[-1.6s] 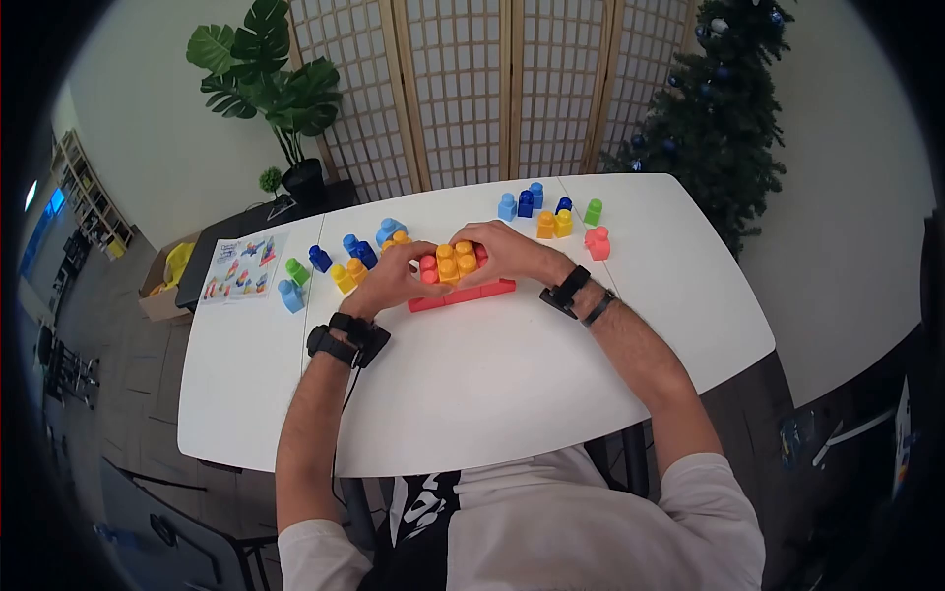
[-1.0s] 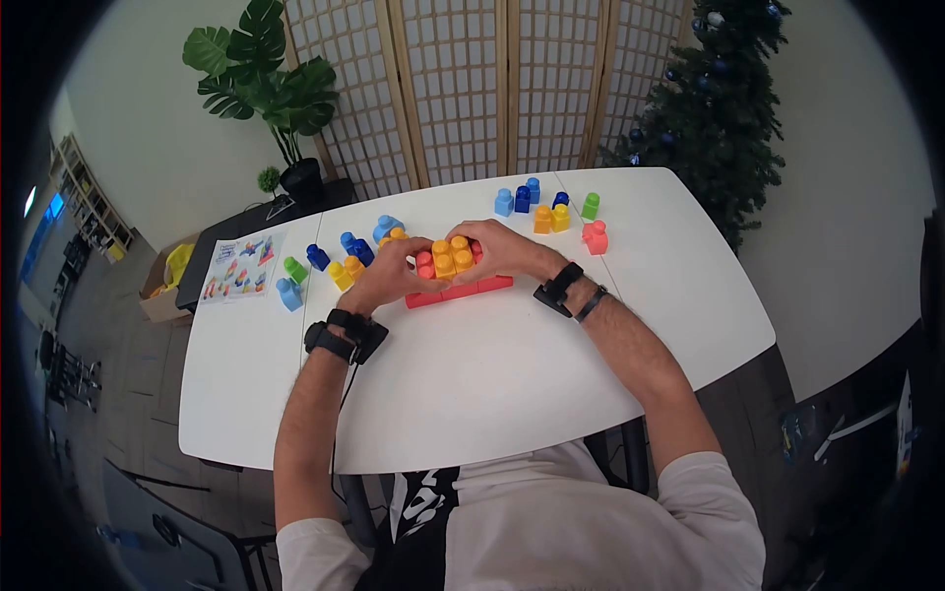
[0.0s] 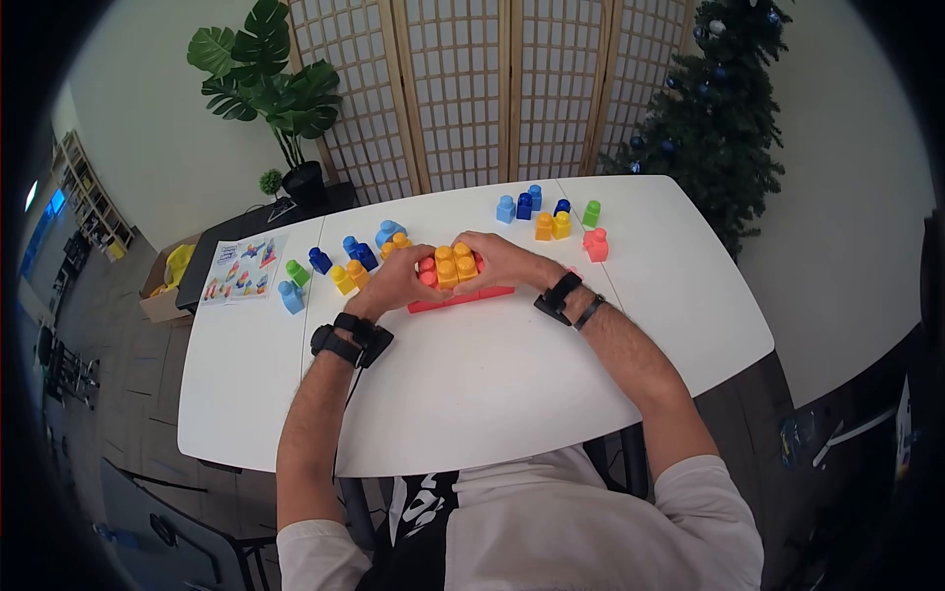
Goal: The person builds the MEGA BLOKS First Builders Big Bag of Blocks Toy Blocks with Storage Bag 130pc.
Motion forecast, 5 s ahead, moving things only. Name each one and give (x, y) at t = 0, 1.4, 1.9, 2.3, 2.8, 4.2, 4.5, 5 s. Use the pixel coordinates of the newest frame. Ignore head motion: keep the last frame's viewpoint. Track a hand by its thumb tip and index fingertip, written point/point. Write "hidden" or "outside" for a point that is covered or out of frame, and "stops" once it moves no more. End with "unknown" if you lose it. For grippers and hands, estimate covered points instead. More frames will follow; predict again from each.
orange single-stud block: (357, 272) (357, 272) (357, 272) (357, 272) (357, 272) (357, 272) (359, 275) (409, 239)
left hand: (448, 292)/(438, 258) (450, 292)/(440, 261) (449, 293)/(439, 262) (449, 293)/(440, 262) (449, 293)/(440, 261) (345, 240)/(345, 231) (356, 271)/(349, 260) (402, 231)/(400, 215)
right hand: (457, 289)/(454, 252) (457, 292)/(460, 253) (457, 291)/(459, 253) (456, 293)/(460, 253) (456, 292)/(460, 253) (540, 210)/(538, 195) (551, 222)/(550, 210) (536, 213)/(532, 200)

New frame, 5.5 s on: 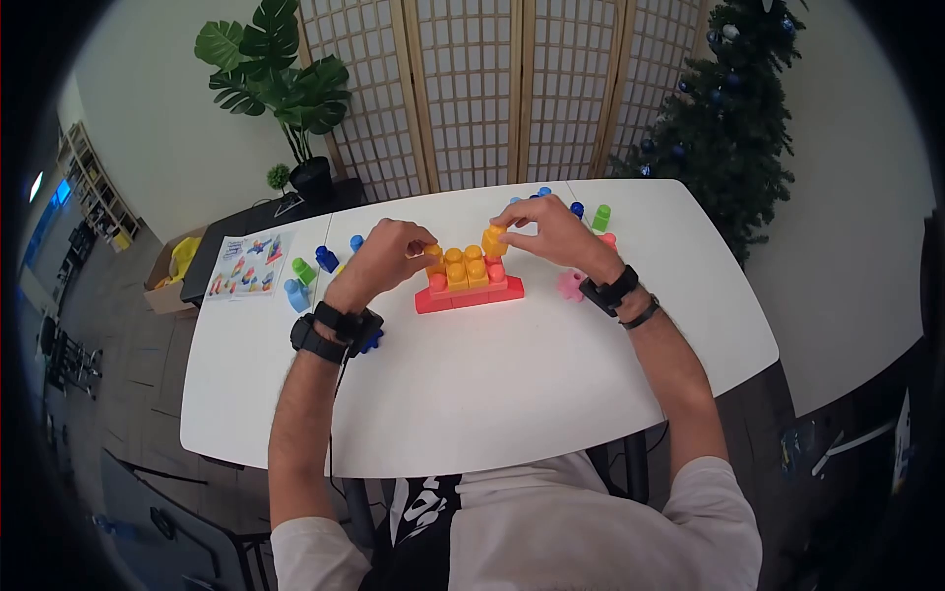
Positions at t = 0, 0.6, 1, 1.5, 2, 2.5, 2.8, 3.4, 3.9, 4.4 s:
left hand: (432, 257)/(432, 241) (432, 256)/(431, 240) (434, 256)/(432, 241) (433, 257)/(431, 242) (447, 309)/(436, 258) (452, 302)/(438, 263) (451, 302)/(437, 266) (452, 301)/(436, 267) (445, 313)/(435, 264) (396, 249)/(386, 244)
right hand: (502, 234)/(497, 220) (498, 244)/(493, 233) (491, 254)/(496, 235) (493, 259)/(490, 240) (492, 304)/(479, 237) (487, 298)/(480, 247) (483, 296)/(478, 249) (481, 292)/(479, 251) (482, 295)/(474, 245) (499, 229)/(501, 193)

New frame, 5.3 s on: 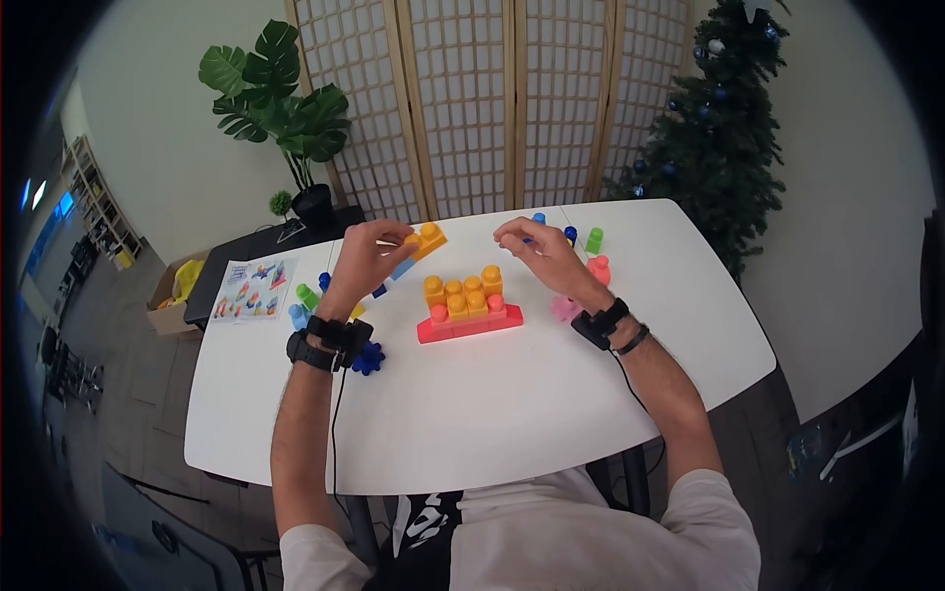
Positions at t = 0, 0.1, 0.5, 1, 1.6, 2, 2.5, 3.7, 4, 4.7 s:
orange two-stud block: (425, 241) (445, 248) (463, 278) (464, 284) (462, 283) (463, 283) (462, 274) stops
yellow single-stud block: (357, 310) (357, 310) (357, 310) (357, 310) (357, 310) (357, 310) hidden (427, 262) stops
yellow single-stud block: (564, 250) (564, 250) (564, 250) (564, 250) (564, 250) (564, 250) (564, 250) (490, 253) stops
left hand: (412, 241)/(409, 229) (429, 249)/(429, 235) (450, 278)/(452, 264) (452, 283)/(452, 268) (462, 325)/(457, 270) (455, 321)/(450, 274) (442, 288)/(425, 222) (437, 276)/(430, 256) stops
right hand: (503, 236)/(497, 234) (498, 238)/(487, 234) (487, 266)/(477, 261) (490, 275)/(478, 268) (475, 326)/(466, 253) (479, 321)/(464, 257) (486, 275)/(486, 227) (491, 263)/(487, 243) stops

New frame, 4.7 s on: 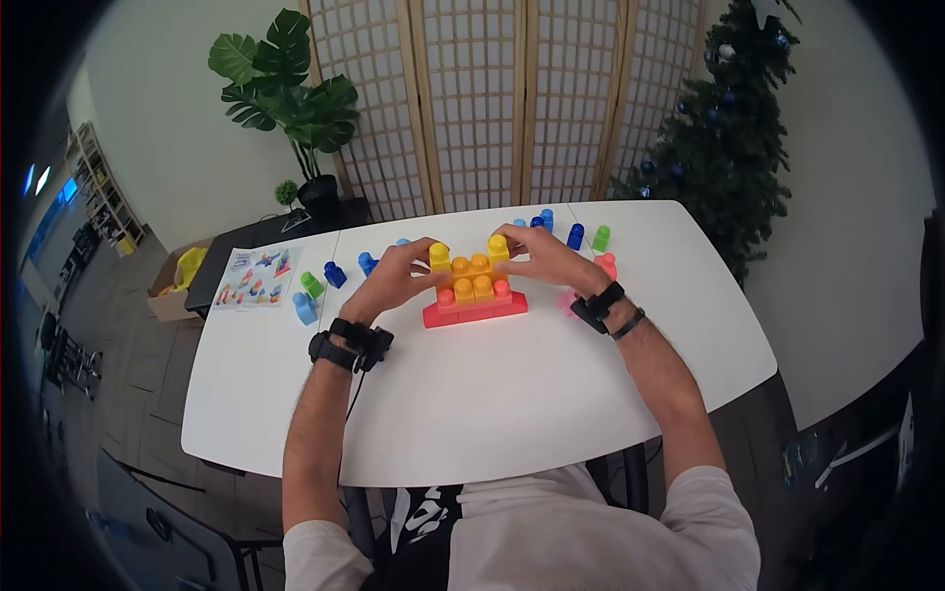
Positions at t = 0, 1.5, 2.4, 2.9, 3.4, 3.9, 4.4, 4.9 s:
dark blue single-stud block: hidden (382, 275) (455, 243) (460, 258) stops
dark blue single-stud block: (576, 236) (573, 239) (480, 241) (477, 255) stops
left hand: (447, 273)/(443, 251) (376, 275)/(370, 261) (450, 240)/(450, 225) (454, 255)/(453, 241) (465, 270)/(461, 242) (462, 273)/(457, 248) (468, 275)/(460, 233) (391, 214)/(388, 200)
right hand: (497, 265)/(493, 240) (576, 238)/(573, 225) (484, 232)/(482, 221) (480, 245)/(480, 237) (478, 262)/(477, 234) (476, 269)/(476, 243) (476, 270)/(476, 244) (507, 219)/(510, 193)

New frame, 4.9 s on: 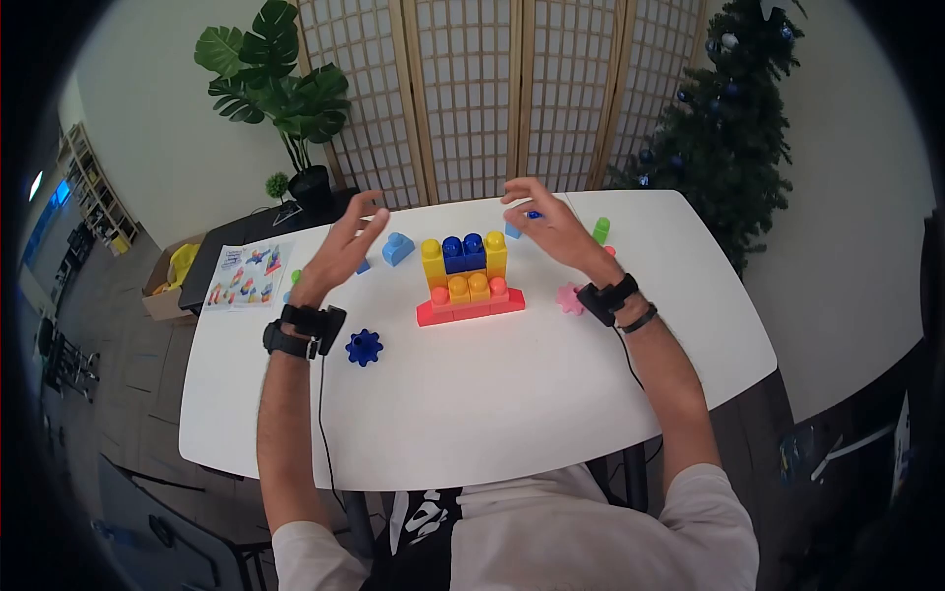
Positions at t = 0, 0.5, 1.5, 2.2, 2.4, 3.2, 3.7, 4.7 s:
green single-stud block: (297, 276) (297, 276) (308, 265) (429, 239) stops
green single-stud block: (601, 230) (601, 230) (585, 201) (495, 230) stops
dark blue single-stud block: (325, 272) (325, 272) (325, 272) (325, 272) (325, 272) (325, 272) (325, 272) (440, 206)
dark blue single-stud block: (533, 216) (533, 216) (533, 216) (533, 216) (533, 216) (533, 216) (533, 216) (528, 196)
left hand: (381, 209)/(378, 193) (291, 268)/(276, 247) (312, 265)/(305, 250) (430, 249)/(433, 226) (431, 251)/(433, 227) (439, 262)/(439, 237) (384, 211)/(378, 190) (441, 205)/(432, 184)
right hand: (504, 213)/(507, 185) (615, 188)/(611, 180) (581, 206)/(581, 190) (493, 249)/(486, 228) (491, 253)/(486, 232) (493, 256)/(491, 238) (515, 200)/(507, 190) (537, 187)/(538, 173)

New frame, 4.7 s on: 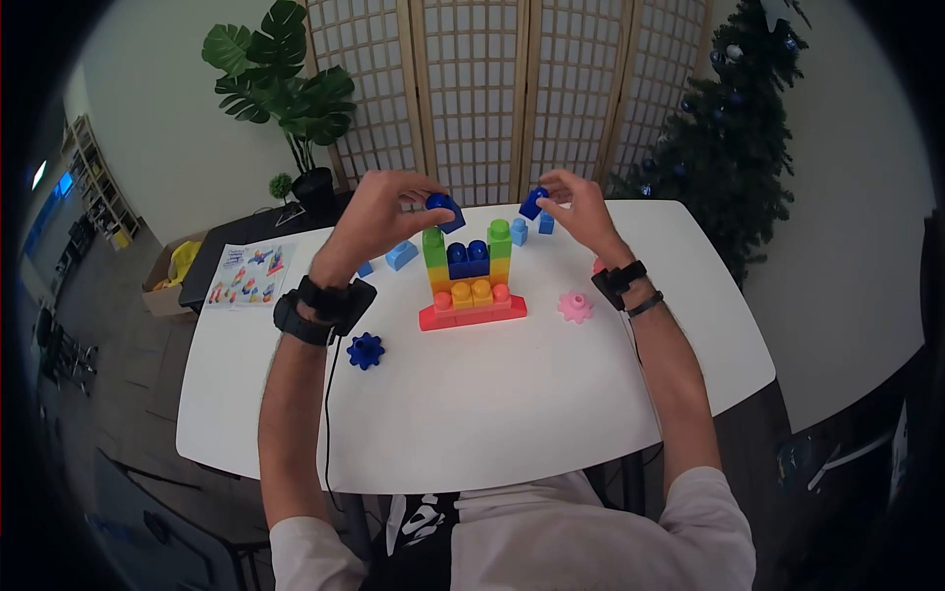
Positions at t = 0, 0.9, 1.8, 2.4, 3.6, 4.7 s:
dark blue single-stud block: (446, 211) (455, 237) (456, 242) (456, 242) (458, 250) (458, 250)
dark blue single-stud block: (533, 204) (480, 225) (478, 240) stops
medium blue single-stud block: (365, 269) (365, 269) (365, 269) (365, 269) (365, 269) (453, 215)
medium blue single-stud block: (546, 223) (546, 223) (546, 223) (546, 223) (546, 223) (485, 198)
left hand: (447, 211)/(439, 190) (459, 251)/(456, 226) (455, 268)/(454, 233) (454, 268)/(449, 236) (353, 255)/(353, 231) (448, 213)/(448, 195)
right hand: (541, 195)/(542, 181) (486, 218)/(488, 204) (477, 261)/(476, 220) (474, 261)/(475, 225) (553, 193)/(551, 178) (484, 198)/(478, 169)

